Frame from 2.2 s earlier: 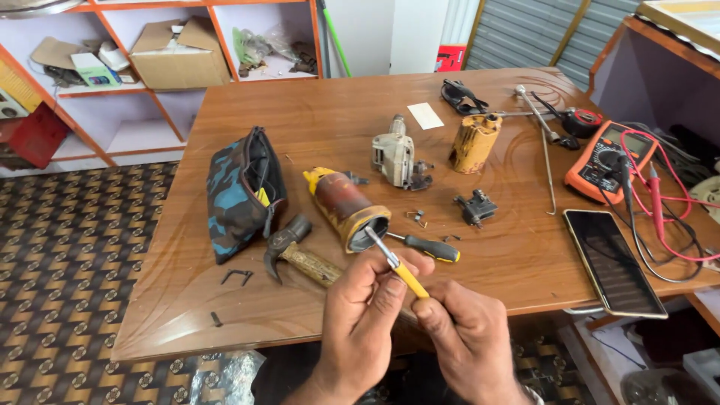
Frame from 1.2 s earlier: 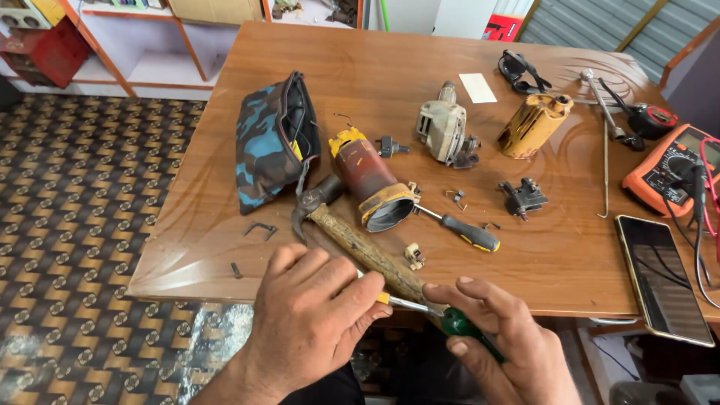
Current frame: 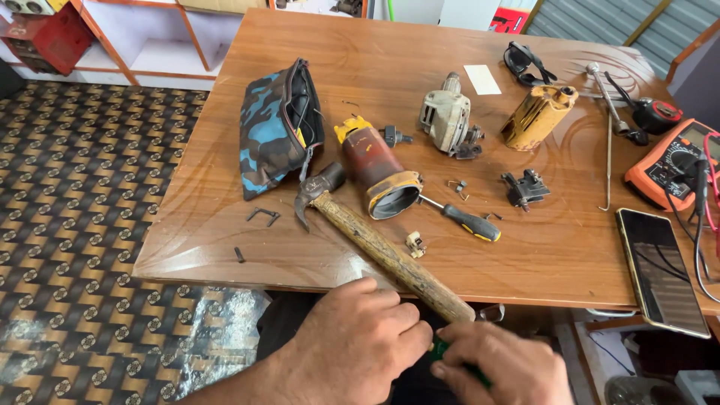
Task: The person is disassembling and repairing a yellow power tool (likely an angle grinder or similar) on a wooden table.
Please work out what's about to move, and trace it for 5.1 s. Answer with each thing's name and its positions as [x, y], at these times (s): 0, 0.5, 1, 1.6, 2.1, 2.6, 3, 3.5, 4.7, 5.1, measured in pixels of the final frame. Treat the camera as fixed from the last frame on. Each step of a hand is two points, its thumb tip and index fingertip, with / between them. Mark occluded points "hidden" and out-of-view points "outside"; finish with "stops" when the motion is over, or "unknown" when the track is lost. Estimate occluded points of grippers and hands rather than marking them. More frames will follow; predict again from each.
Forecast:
screwdriver with green handle and yellow shaft: [434, 344] [520, 285] [494, 293] [483, 253] [484, 241] [476, 245] [510, 233] [498, 238] [475, 205] [458, 198]
red and yellow cylindrical motor housing: [376, 165] [373, 179] [387, 160] [414, 163] [415, 167] [418, 156] [426, 151] [377, 124] [394, 150] [389, 144]
left hand: [412, 362]/[411, 343] [357, 180]/[398, 149] [401, 199]/[425, 132] [446, 185]/[439, 126] [446, 192]/[435, 121] [453, 169]/[432, 117] [462, 164]/[426, 106] [419, 132]/[390, 85] [415, 170]/[401, 84] [430, 154]/[396, 87]
right hand: [438, 372]/[456, 359] [540, 320]/[541, 297] [511, 326]/[505, 296] [498, 288]/[490, 245] [499, 284]/[495, 247] [478, 275]/[485, 233] [503, 266]/[519, 230] [496, 272]/[513, 229] [511, 262]/[490, 202] [470, 247]/[469, 198]

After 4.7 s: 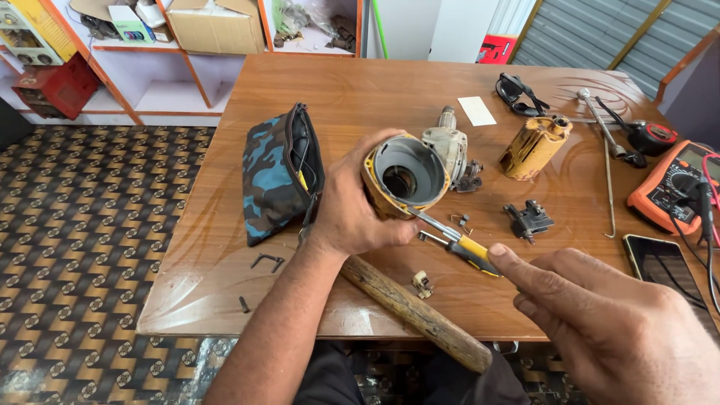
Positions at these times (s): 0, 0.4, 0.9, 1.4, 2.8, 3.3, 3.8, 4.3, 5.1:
screwdriver with green handle and yellow shaft: [481, 252] [464, 246] [468, 254] [488, 243] [464, 242] [512, 248] [590, 292] [521, 256] [448, 219]
red and yellow cylindrical motor housing: [397, 189] [392, 184] [395, 183] [365, 205] [395, 210] [399, 222] [386, 205] [391, 214] [383, 193]
left hand: [420, 219]/[401, 135] [434, 204]/[397, 138] [431, 201]/[391, 137] [330, 201]/[380, 143] [366, 214]/[414, 159] [378, 218]/[421, 159] [356, 203]/[406, 171] [362, 209]/[410, 159] [382, 187]/[375, 123]
right hand: [522, 310]/[496, 250] [480, 295]/[476, 247] [486, 294]/[487, 250] [519, 294]/[508, 236] [499, 278]/[482, 230] [505, 270]/[507, 255] [546, 300]/[572, 296] [469, 287]/[503, 259] [451, 241]/[451, 230]

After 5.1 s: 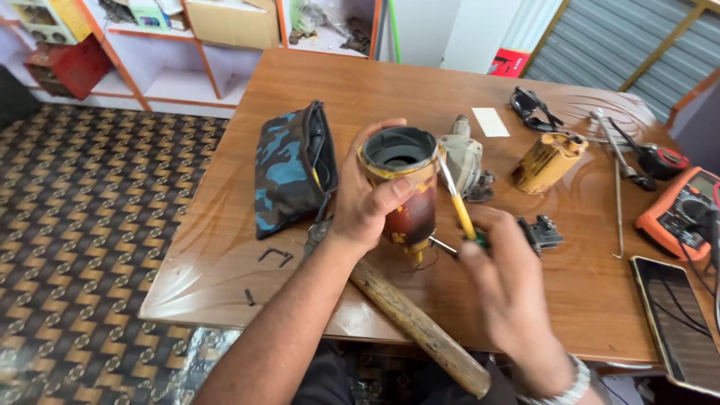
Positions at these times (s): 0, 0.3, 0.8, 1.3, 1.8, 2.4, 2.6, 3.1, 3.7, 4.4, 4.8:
screwdriver with green handle and yellow shaft: [466, 223] [496, 248] [495, 235] [479, 239] [519, 250] [496, 247] [501, 254] [521, 259] [462, 238] [456, 200] [459, 223]
red and yellow cylindrical motor housing: [405, 194] [403, 192] [401, 184] [401, 192] [400, 195] [395, 211] [396, 211] [400, 209] [392, 204] [399, 199] [403, 199]
left hand: [407, 186]/[399, 123] [411, 195]/[400, 122] [427, 207]/[410, 126] [435, 197]/[402, 131] [399, 192]/[399, 124] [370, 204]/[418, 142] [377, 208]/[419, 143] [405, 222]/[427, 151] [394, 191]/[398, 130] [360, 189]/[401, 123] [429, 194]/[401, 128]
right hand: [468, 245]/[468, 234] [510, 275]/[510, 237] [517, 278]/[513, 226] [489, 273]/[491, 231] [532, 288]/[538, 245] [525, 288]/[521, 239] [531, 289]/[522, 238] [549, 297]/[540, 253] [474, 267]/[477, 228] [394, 238]/[438, 200] [454, 244]/[462, 223]

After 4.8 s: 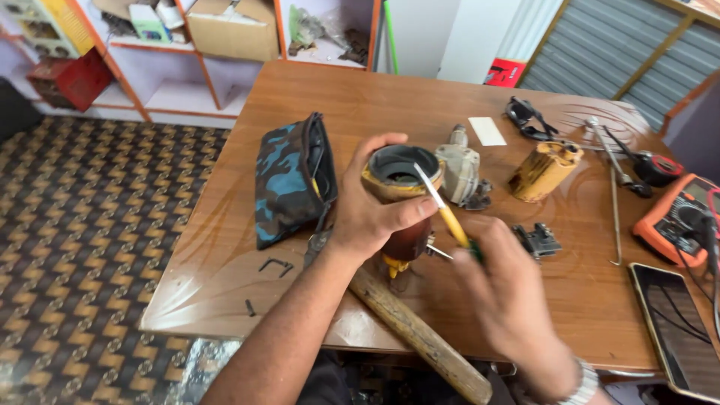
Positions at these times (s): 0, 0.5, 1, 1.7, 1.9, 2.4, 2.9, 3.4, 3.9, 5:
screwdriver with green handle and yellow shaft: [458, 231] [505, 243] [481, 246] [530, 250] [502, 222] [439, 198] [502, 241] [495, 246] [467, 241] [468, 227]
red and yellow cylindrical motor housing: [403, 207] [399, 210] [395, 206] [394, 210] [400, 212] [398, 196] [400, 210] [398, 210] [414, 220] [398, 203]
left hand: [428, 203]/[401, 137] [430, 226]/[414, 154] [418, 219]/[410, 151] [402, 214]/[396, 142] [393, 223]/[402, 143] [427, 210]/[392, 129] [422, 230]/[410, 151] [424, 235]/[413, 159] [426, 229]/[428, 165] [415, 196]/[393, 134]
right hand: [453, 252]/[462, 231] [524, 265]/[523, 241] [492, 261]/[495, 243] [534, 269]/[537, 253] [448, 274]/[471, 226] [388, 236]/[433, 198] [508, 251]/[528, 250] [500, 258]/[526, 263] [470, 248]/[485, 248] [466, 243]/[465, 218]

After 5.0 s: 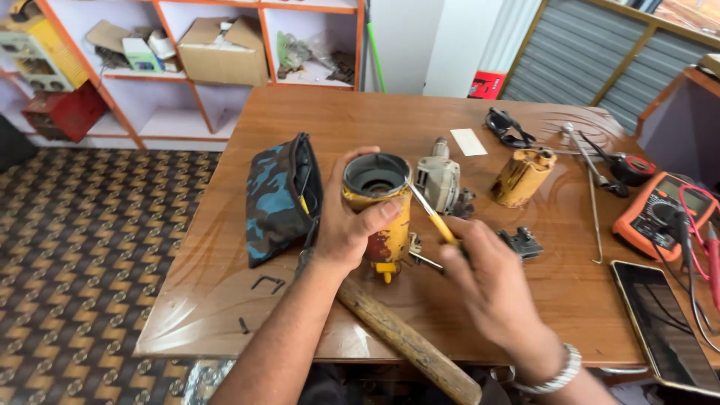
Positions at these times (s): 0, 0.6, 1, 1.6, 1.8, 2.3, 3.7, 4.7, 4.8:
screwdriver with green handle and yellow shaft: [447, 233] [489, 238] [463, 246] [506, 258] [493, 222] [431, 188] [452, 193] [427, 247] [424, 245]
red and yellow cylindrical motor housing: [380, 214] [388, 230] [383, 226] [391, 218] [397, 217] [411, 221] [418, 231] [376, 194] [376, 195]
left hand: [394, 206]/[374, 151] [399, 239]/[404, 180] [392, 231]/[392, 172] [411, 241]/[393, 164] [420, 250]/[399, 164] [443, 262]/[407, 169] [430, 284]/[431, 192] [424, 209]/[355, 147] [422, 208]/[354, 148]
right hand: [446, 249]/[443, 225] [503, 254]/[507, 232] [471, 259]/[470, 239] [494, 273]/[500, 263] [446, 251]/[478, 202] [407, 273]/[421, 182] [436, 273]/[426, 199] [430, 277]/[419, 230] [427, 276]/[415, 234]

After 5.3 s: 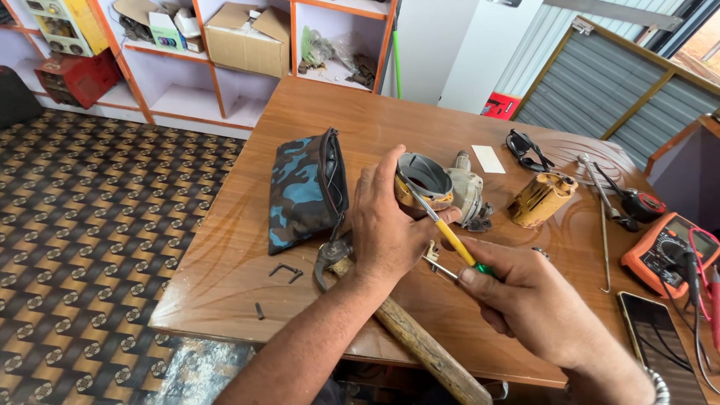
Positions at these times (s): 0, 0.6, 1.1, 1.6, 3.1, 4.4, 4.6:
screwdriver with green handle and yellow shaft: [461, 249] [443, 257] [498, 244] [506, 228] [476, 241] [482, 279] [338, 391]
red and yellow cylindrical motor housing: [417, 197] [420, 194] [405, 204] [415, 225] [415, 222] [424, 219] [476, 256]
left hand: [460, 213]/[401, 145] [458, 217]/[408, 146] [415, 198]/[384, 140] [420, 219]/[424, 159] [424, 215]/[422, 161] [440, 253]/[432, 164] [482, 299]/[489, 220]
right hand: [457, 272]/[441, 242] [435, 279]/[430, 249] [500, 266]/[503, 237] [515, 243]/[515, 222] [482, 252]/[483, 236] [471, 320]/[477, 268] [464, 331]/[463, 270]

